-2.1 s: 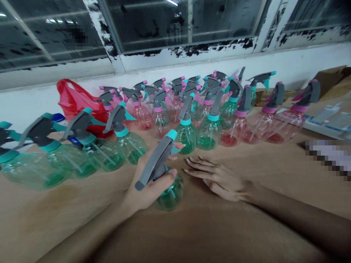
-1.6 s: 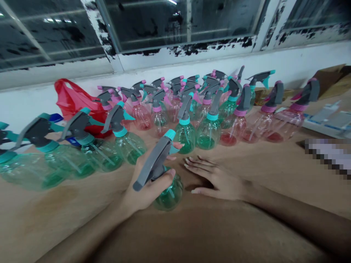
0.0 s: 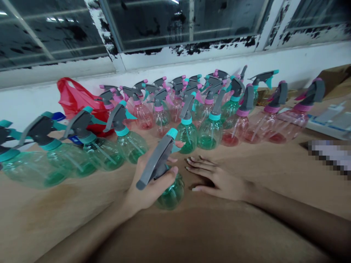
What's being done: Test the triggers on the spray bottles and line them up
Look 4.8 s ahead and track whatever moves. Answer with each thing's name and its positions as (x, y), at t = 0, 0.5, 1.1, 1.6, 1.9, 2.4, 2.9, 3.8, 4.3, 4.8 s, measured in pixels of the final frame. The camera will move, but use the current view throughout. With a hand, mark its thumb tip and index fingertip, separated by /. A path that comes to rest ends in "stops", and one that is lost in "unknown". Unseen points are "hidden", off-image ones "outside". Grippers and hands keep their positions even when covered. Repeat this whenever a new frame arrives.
green spray bottle with grey and teal trigger: (166, 177) (165, 177) (166, 178) (164, 178) (167, 178) (167, 179) (166, 179) (165, 180) (167, 182) (164, 187)
left hand: (175, 168)/(181, 143) (175, 167)/(181, 144) (174, 170)/(188, 154) (175, 169)/(187, 163) (176, 169)/(189, 160) (176, 168)/(189, 160) (174, 172)/(191, 146) (175, 171)/(184, 153) (181, 167)/(175, 135) (176, 183)/(169, 153)

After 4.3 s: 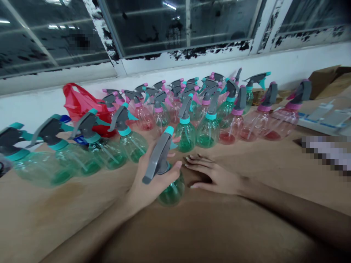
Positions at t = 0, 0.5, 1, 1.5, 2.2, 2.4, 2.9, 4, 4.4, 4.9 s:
green spray bottle with grey and teal trigger: (167, 175) (165, 180) (160, 147) (159, 135) (157, 132) stops
green spray bottle with grey and teal trigger: (185, 129) (185, 129) (185, 129) (185, 129) (185, 129) (184, 130) (185, 149) (170, 169) stops
left hand: (180, 162)/(173, 133) (176, 176)/(169, 150) (145, 208)/(144, 180) (160, 202)/(161, 179) (164, 196)/(166, 176) (164, 194)/(166, 177) (176, 162)/(170, 144) (178, 156)/(187, 143) (178, 157)/(187, 141) (180, 154)/(188, 141)
right hand: (196, 190)/(185, 165) (165, 206)/(169, 170) (156, 161)/(166, 140) (154, 147)/(164, 129) (181, 132)/(193, 118) (176, 130)/(190, 116) (178, 154)/(191, 137) (201, 180)/(192, 158) stops

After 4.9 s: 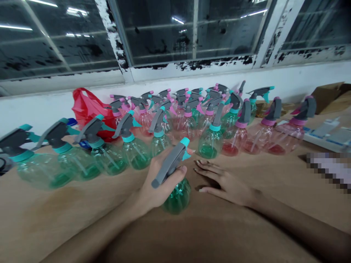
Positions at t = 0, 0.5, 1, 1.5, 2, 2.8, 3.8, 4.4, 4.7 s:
left hand: (184, 165)/(192, 152) (182, 165)/(189, 165) (183, 165)/(191, 151) (184, 166)/(191, 152) (183, 166)/(191, 152) (183, 166)/(191, 153) (183, 166)/(187, 160) (178, 170)/(190, 168) (180, 168)/(189, 165)

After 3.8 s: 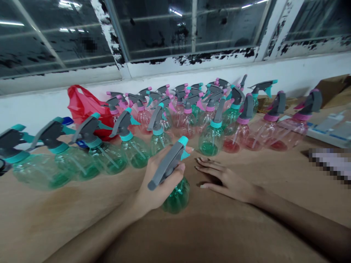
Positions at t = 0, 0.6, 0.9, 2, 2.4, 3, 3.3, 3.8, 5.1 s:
left hand: (183, 165)/(187, 159) (178, 170)/(190, 168) (180, 167)/(189, 164) (182, 166)/(192, 153) (180, 168)/(192, 155) (179, 169)/(190, 166) (181, 168)/(193, 156) (181, 168)/(192, 155) unknown

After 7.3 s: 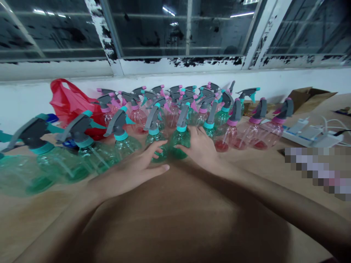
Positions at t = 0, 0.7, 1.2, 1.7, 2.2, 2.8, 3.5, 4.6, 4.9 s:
green spray bottle with grey and teal trigger: (207, 131) (207, 131) (207, 134) (195, 172) (167, 181) (166, 181) (170, 179) stops
right hand: (177, 146)/(185, 129) (213, 138)/(219, 127) (202, 138)/(212, 129) (187, 187)/(202, 168) (158, 216)/(170, 168) (198, 182)/(191, 164) (200, 187)/(192, 164) (200, 185)/(192, 164) (200, 183)/(192, 164)

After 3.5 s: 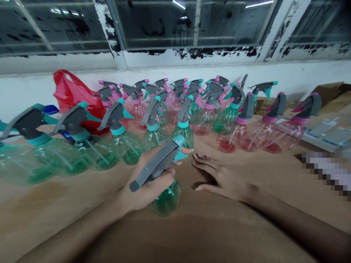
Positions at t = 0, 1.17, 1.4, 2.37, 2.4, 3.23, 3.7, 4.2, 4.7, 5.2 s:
left hand: (174, 171)/(194, 152) (174, 168)/(185, 153) (169, 167)/(179, 157) (172, 168)/(183, 148) (172, 168)/(183, 148) (170, 171)/(183, 164) (173, 168)/(180, 167) (173, 168)/(183, 157) (174, 170)/(183, 153) (172, 169)/(185, 152)

